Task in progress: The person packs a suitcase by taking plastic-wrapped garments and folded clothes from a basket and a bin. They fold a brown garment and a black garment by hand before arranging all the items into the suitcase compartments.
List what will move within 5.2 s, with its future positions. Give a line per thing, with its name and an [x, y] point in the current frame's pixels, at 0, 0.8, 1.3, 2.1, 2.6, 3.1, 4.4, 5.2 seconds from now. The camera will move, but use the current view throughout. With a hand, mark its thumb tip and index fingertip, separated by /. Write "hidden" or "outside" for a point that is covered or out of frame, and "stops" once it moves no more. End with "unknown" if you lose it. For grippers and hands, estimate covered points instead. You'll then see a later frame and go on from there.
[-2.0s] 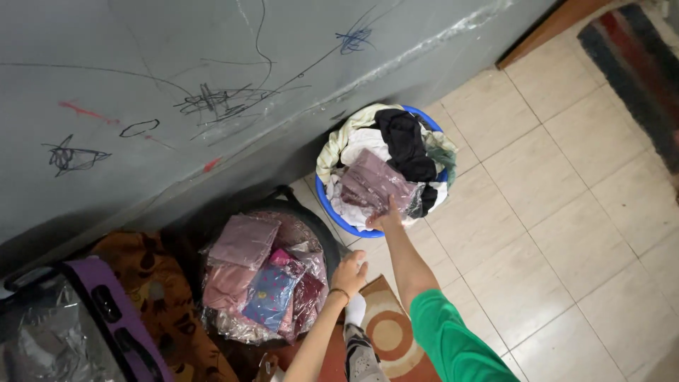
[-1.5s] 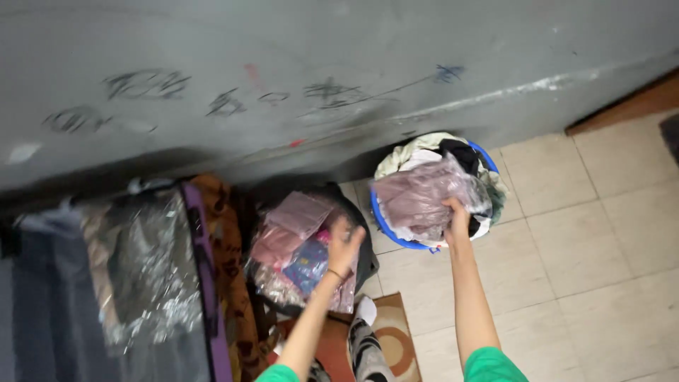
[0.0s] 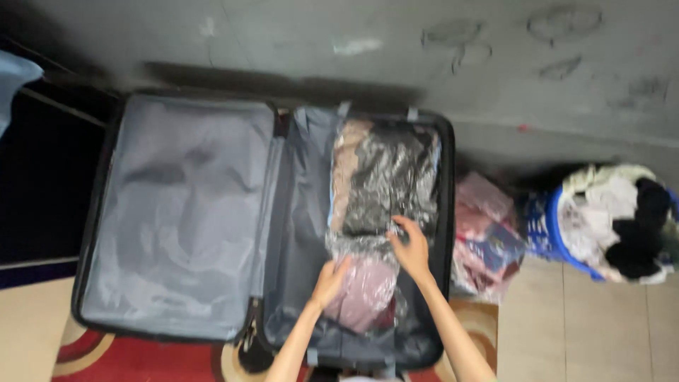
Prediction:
mauve garment in plastic wrap: [363, 289] [327, 179] [317, 172] [305, 159] [302, 177] stops
small maroon garment in plastic wrap: hidden [364, 288] [364, 288] [364, 288] [364, 288] [364, 288] [364, 288] [353, 279]
flat mauve garment in plastic wrap: [484, 196] [484, 196] [484, 196] [484, 196] [470, 200] [510, 225] [304, 153] [308, 165]
left hand: [347, 258]/[350, 261] [309, 143]/[292, 115] [281, 153]/[299, 154] [340, 166]/[327, 140] [471, 227]/[477, 213] [478, 219]/[450, 208] [329, 167]/[321, 136] [337, 286]/[329, 273]
right hand: [387, 235]/[392, 223] [325, 175]/[325, 163] [323, 164]/[330, 143] [481, 196]/[484, 194] [474, 218]/[477, 212] [543, 227]/[539, 226] [331, 164]/[335, 150] [343, 284]/[358, 271]

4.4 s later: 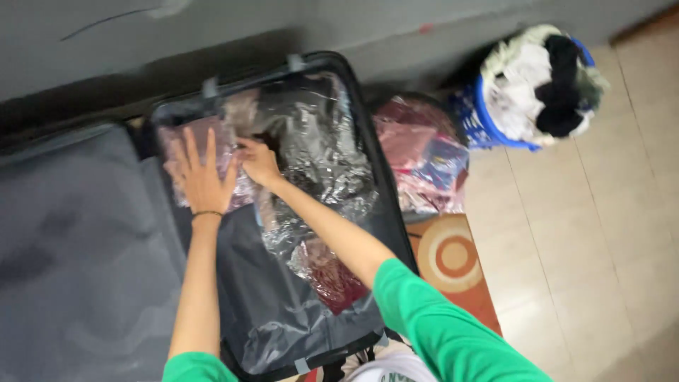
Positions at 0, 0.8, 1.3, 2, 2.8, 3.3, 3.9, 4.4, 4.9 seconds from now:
small maroon garment in plastic wrap: [331, 276] [319, 266] [246, 246] [250, 241] [225, 245] stops
large maroon garment in plastic wrap: hidden hidden hidden hidden [432, 190] [438, 193] [519, 195] [414, 211] [242, 293]
blue patterned garment with pink band in plastic wrap: [441, 163] [441, 163] [441, 163] [441, 163] [441, 163] [430, 165] [424, 168] stops
left hand: [239, 165]/[211, 134] [306, 282]/[294, 270] [220, 233]/[233, 225] [287, 233]/[266, 211] [432, 201]/[440, 168] [422, 196]/[427, 167] [435, 200]/[425, 172] [378, 245]/[376, 224] [269, 322]/[270, 306]
right hand: [244, 156]/[241, 138] [311, 278]/[321, 256] [257, 261]/[264, 224] [361, 224]/[350, 213] [426, 198]/[424, 202] [436, 196]/[439, 197] [546, 198]/[532, 188] [431, 185]/[405, 157] [275, 227]/[271, 229]

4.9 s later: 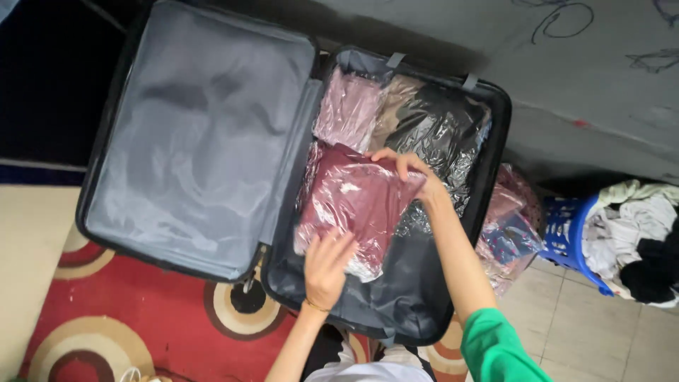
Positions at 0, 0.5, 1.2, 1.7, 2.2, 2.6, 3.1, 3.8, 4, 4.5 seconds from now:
large maroon garment in plastic wrap: [355, 210] [385, 258] [402, 246] [402, 246] [402, 246] hidden hidden hidden hidden hidden
pink garment in plastic wrap: [498, 203] [498, 203] [498, 203] [462, 195] [485, 230] [391, 248] [397, 247] [398, 250] hidden hidden
blue patterned garment with pink band in plastic wrap: [509, 240] [509, 240] [509, 240] [509, 240] [509, 240] [509, 240] [478, 224] [496, 244] [397, 252] [400, 242]
left hand: [340, 254]/[353, 240] [352, 253]/[356, 240] [426, 240]/[432, 231] [449, 237]/[452, 231] [347, 230]/[363, 226] [363, 258]/[360, 247] [400, 253]/[398, 220] [395, 221]/[407, 213] [373, 226]/[373, 222] [408, 239]/[403, 212]
right hand: [415, 177]/[405, 179] [422, 252]/[422, 241] [492, 225]/[490, 228] [463, 204]/[465, 210] [485, 261]/[487, 256] [420, 271]/[436, 245] [485, 237]/[499, 254] [519, 258]/[542, 235] [432, 260]/[453, 241] [503, 258]/[505, 252]

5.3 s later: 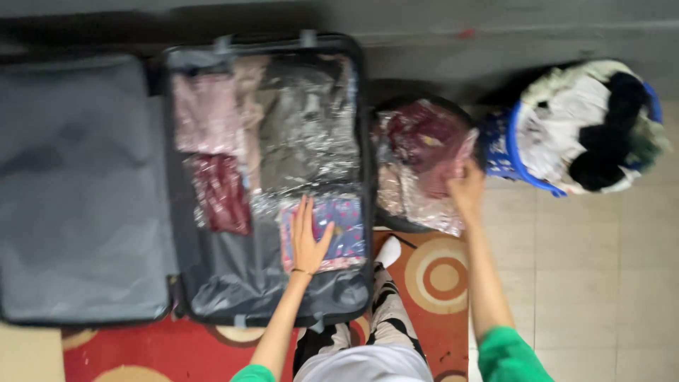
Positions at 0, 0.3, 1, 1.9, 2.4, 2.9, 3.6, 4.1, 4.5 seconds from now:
blue patterned garment with pink band in plastic wrap: [325, 232] [308, 236] stops
salmon pink garment in plastic wrap: [448, 170] [266, 184] [177, 101] [187, 110] [181, 122] stops
purple dotted garment with pink band in plastic wrap: [422, 138] [422, 138] [422, 138] [422, 138] [423, 150] [416, 160] [242, 258] [229, 261] [216, 271]
left hand: [331, 225]/[309, 199] [248, 218]/[253, 190] [186, 145]/[153, 142] [221, 114]/[191, 85] [230, 134]/[201, 110] [166, 231]/[183, 224] [213, 262]/[180, 249] [265, 255]/[224, 225] [291, 227]/[271, 210]
right hand: [449, 172]/[458, 164] [311, 174]/[313, 149] [199, 103]/[195, 68] [389, 160]/[402, 153] [424, 169]/[426, 176] [439, 193]/[441, 169] [269, 285]/[281, 272] [409, 199]/[403, 199] [421, 202]/[419, 207]

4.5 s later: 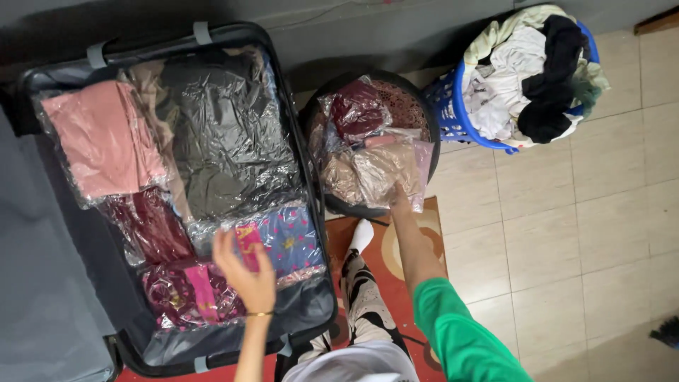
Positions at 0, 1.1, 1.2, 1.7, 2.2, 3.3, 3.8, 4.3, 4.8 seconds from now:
blue patterned garment with pink band in plastic wrap: [276, 244] [276, 244] [276, 244] [276, 244] [276, 244] [274, 245] [265, 231] [260, 234] [255, 242]
beige garment in plastic wrap: [371, 174] [185, 312] [173, 310] [194, 306] [185, 307] [179, 306] stops
small pink garment in plastic wrap: hidden [384, 181] [384, 181] [384, 181] [384, 181] [384, 181] [384, 181] [384, 181] [387, 167]
left hand: [258, 245]/[231, 230] [125, 334]/[115, 328] [148, 322]/[135, 319] [178, 321]/[185, 324] [242, 305]/[190, 266] [238, 264]/[217, 246] [245, 256]/[217, 238] [289, 258]/[275, 226] [294, 252]/[275, 235]
right hand: [397, 182]/[396, 187] [196, 262]/[188, 246] [179, 274]/[173, 257] [187, 273]/[182, 258] [197, 250]/[188, 237] [278, 254]/[282, 258] [282, 248]/[276, 255] [353, 192]/[349, 193] [382, 178]/[387, 196]

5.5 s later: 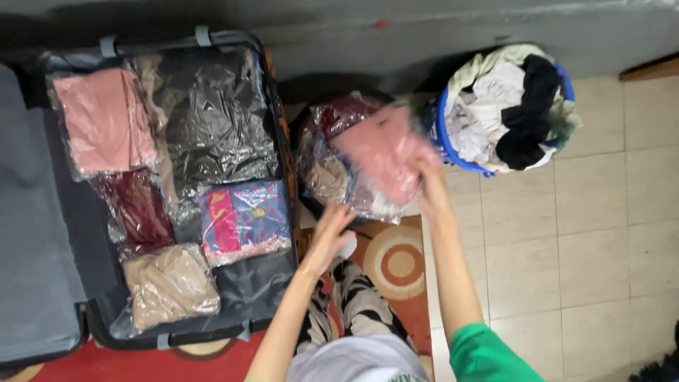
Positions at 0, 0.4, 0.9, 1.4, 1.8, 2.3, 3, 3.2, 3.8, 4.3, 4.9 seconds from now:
small pink garment in plastic wrap: [384, 152] [347, 190] [334, 175] stops
stack of wrapped blue, beige and mauve garments: [378, 202] [378, 202] [392, 174] [377, 249] outside outside outside outside outside [186, 330] [169, 337]
left hand: [336, 210]/[332, 198] [348, 188]/[347, 185] [328, 182]/[303, 172] [320, 195]/[355, 196] [181, 272]/[231, 228] [166, 290]/[207, 254] [165, 318]/[202, 286] [167, 275]/[203, 248] [95, 299]/[138, 272] [235, 298]/[243, 281] [233, 286]/[231, 263]
right hand: [415, 161]/[415, 153] [400, 194]/[411, 193] [386, 191]/[396, 191] [412, 219]/[426, 190] [196, 344]/[176, 298] [150, 246]/[128, 223] [154, 264]/[107, 244] [166, 294]/[107, 282] [227, 280]/[241, 240] [292, 257]/[296, 239] [286, 251]/[298, 224]

